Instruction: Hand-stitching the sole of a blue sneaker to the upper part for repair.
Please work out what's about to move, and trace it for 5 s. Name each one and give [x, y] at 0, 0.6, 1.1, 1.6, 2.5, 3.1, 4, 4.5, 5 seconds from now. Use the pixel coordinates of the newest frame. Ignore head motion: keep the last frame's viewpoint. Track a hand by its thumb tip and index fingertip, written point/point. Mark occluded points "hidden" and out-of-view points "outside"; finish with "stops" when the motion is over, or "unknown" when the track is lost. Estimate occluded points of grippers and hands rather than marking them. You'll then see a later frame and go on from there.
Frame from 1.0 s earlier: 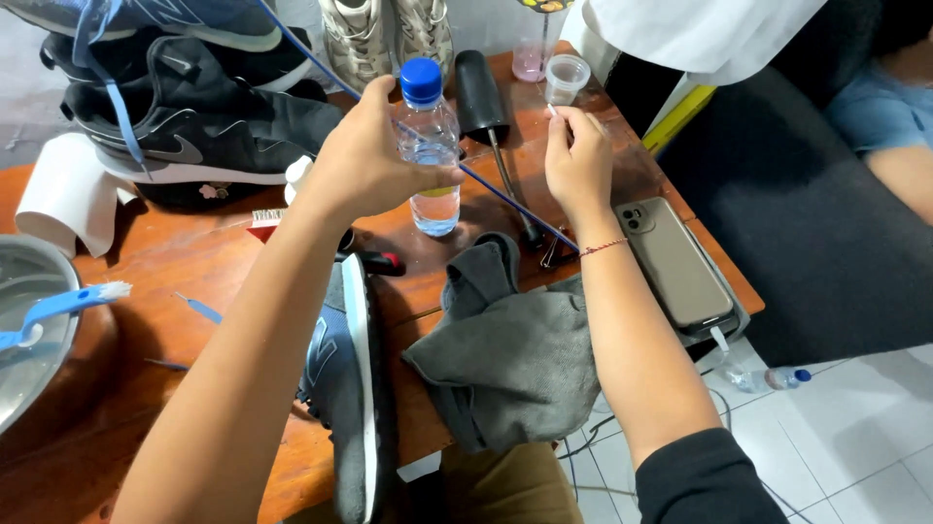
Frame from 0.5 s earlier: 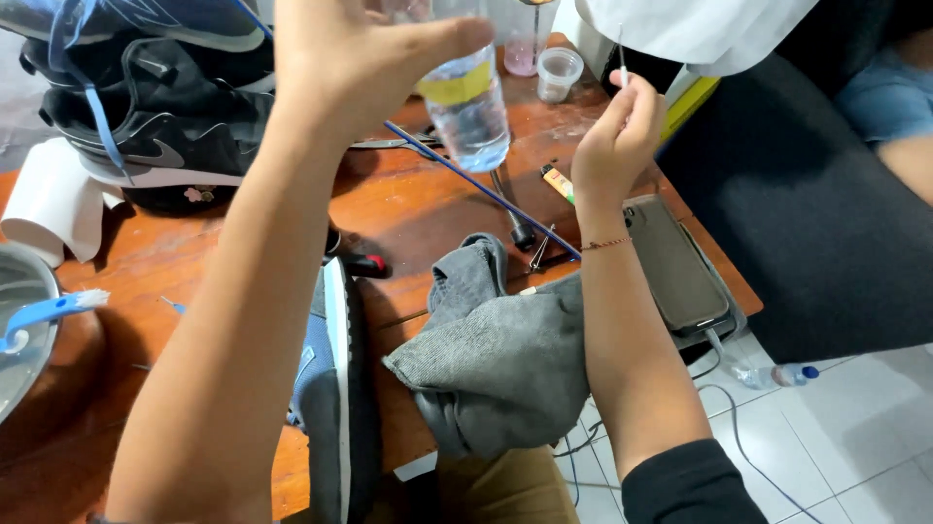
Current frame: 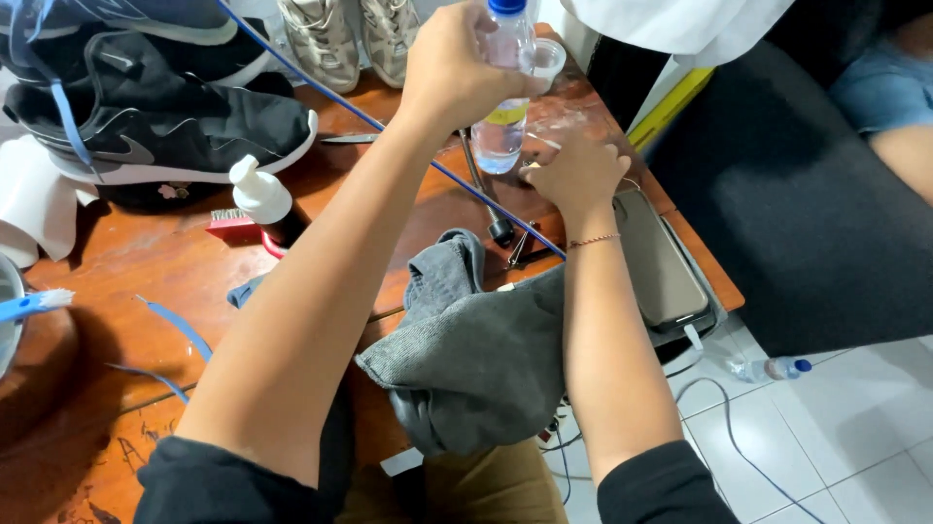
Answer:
clear water bottle with blue cap and yellow label: [501, 90] [555, 98] [604, 117] [639, 106] [636, 109] [655, 113] [616, 41] [599, 23] [593, 22]
stitching needle with white handle: [544, 140] [607, 128] [635, 136] [666, 136] [669, 128] hidden hidden hidden [601, 60]
small orange lighter: [561, 177] [588, 176] hidden hidden [591, 181] hidden hidden hidden hidden
left hand: [537, 88]/[485, 39] [584, 104]/[553, 47] [633, 132]/[620, 61] [667, 117]/[655, 41] [577, 210]/[545, 124] [306, 366]/[350, 254] [231, 344]/[255, 271] [231, 325]/[249, 265] [236, 292]/[236, 277]
right hand: [533, 163]/[559, 153] [611, 149]/[603, 139] [633, 149]/[629, 135] [652, 148]/[653, 133] [616, 152]/[675, 101] [587, 156]/[644, 122] [545, 101]/[608, 100] [532, 98]/[566, 76] [538, 82]/[606, 57]

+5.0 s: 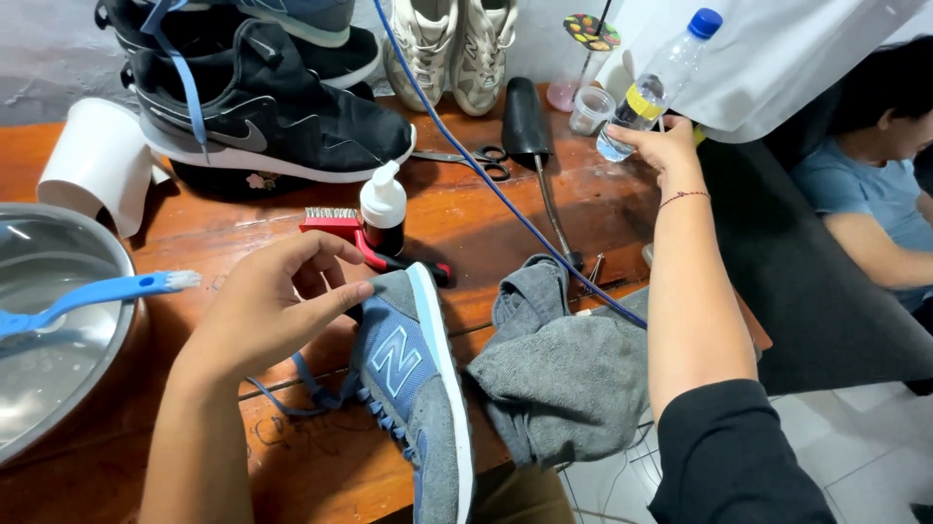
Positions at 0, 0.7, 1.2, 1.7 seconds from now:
stitching needle with white handle: [662, 124] [664, 141] [672, 137] [679, 135]
left hand: [368, 292]/[364, 276] [354, 283]/[350, 264] [346, 283]/[339, 258] [360, 262]/[329, 305]
right hand: [607, 133]/[660, 121] [655, 147]/[659, 140] [653, 97]/[638, 102] [687, 154]/[686, 150]

